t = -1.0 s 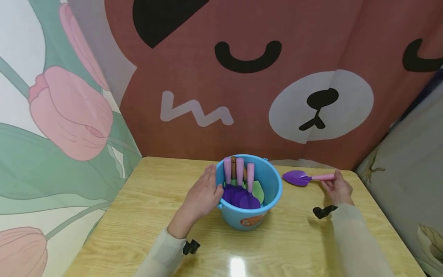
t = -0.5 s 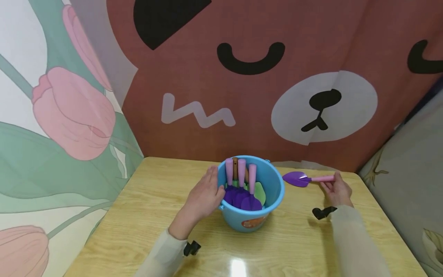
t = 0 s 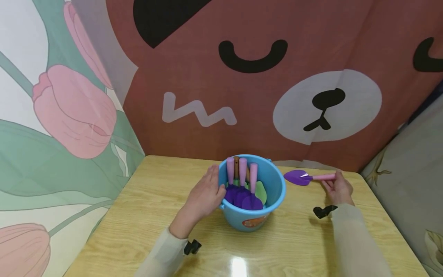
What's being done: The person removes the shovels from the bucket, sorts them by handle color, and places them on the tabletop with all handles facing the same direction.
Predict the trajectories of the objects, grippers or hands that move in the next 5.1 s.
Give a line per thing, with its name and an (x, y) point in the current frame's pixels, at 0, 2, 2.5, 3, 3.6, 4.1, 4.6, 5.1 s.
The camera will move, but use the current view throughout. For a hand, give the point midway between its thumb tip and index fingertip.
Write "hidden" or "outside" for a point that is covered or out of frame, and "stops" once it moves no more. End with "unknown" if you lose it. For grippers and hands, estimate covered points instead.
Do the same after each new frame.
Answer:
right hand: (340, 172) (347, 175) (352, 168) (348, 159) (340, 149) (330, 145) (320, 144) (306, 145)

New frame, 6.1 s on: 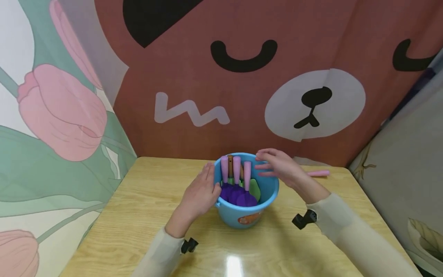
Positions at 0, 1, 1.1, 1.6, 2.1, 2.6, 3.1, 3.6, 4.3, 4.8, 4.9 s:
purple shovel with pink handle: (246, 190) (246, 190) (246, 190) (246, 190) (246, 190) (247, 190) (246, 191) (247, 191) (244, 185) (246, 178) (246, 176)
right hand: (259, 155) (255, 160) (254, 161) (251, 163) (248, 166) (248, 166) (246, 169) (244, 169) (244, 163) (249, 152) (250, 150)

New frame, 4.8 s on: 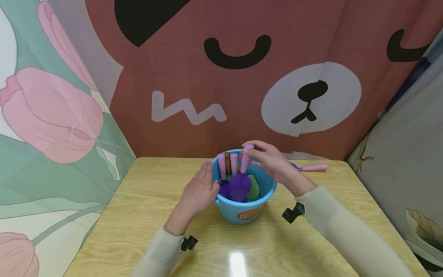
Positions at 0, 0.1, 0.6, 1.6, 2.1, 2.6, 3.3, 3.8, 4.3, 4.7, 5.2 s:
purple shovel with pink handle: (242, 175) (242, 173) (244, 168) (247, 165) (251, 162) (260, 154) (270, 150) (279, 148) (288, 147) (295, 149) (303, 154)
right hand: (246, 148) (246, 147) (249, 141) (258, 133) (265, 129) (280, 121) (294, 116) (304, 118) (317, 116) (326, 121) (336, 129)

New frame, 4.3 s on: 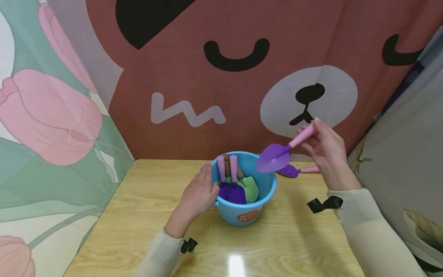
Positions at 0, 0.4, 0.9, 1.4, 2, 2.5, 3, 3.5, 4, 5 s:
purple shovel with pink handle: (287, 148) (294, 151) (302, 155) (311, 162) (314, 173) (311, 176) (308, 179) (307, 180) (305, 182) (304, 184)
right hand: (315, 119) (324, 123) (333, 131) (343, 144) (347, 161) (340, 167) (337, 168) (335, 170) (332, 172) (332, 173)

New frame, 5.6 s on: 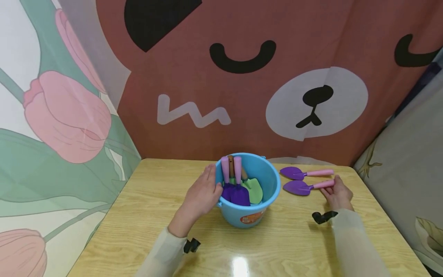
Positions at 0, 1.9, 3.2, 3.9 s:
right hand: (339, 178) (347, 180) (347, 167) (331, 162)

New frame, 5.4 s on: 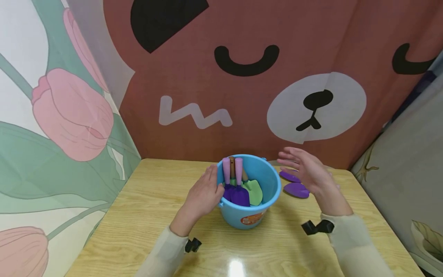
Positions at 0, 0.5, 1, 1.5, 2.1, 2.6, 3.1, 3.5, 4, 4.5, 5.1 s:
right hand: (288, 150) (276, 148) (267, 146) (262, 147) (261, 147) (254, 151) (250, 152) (246, 154) (245, 156) (242, 157) (239, 160)

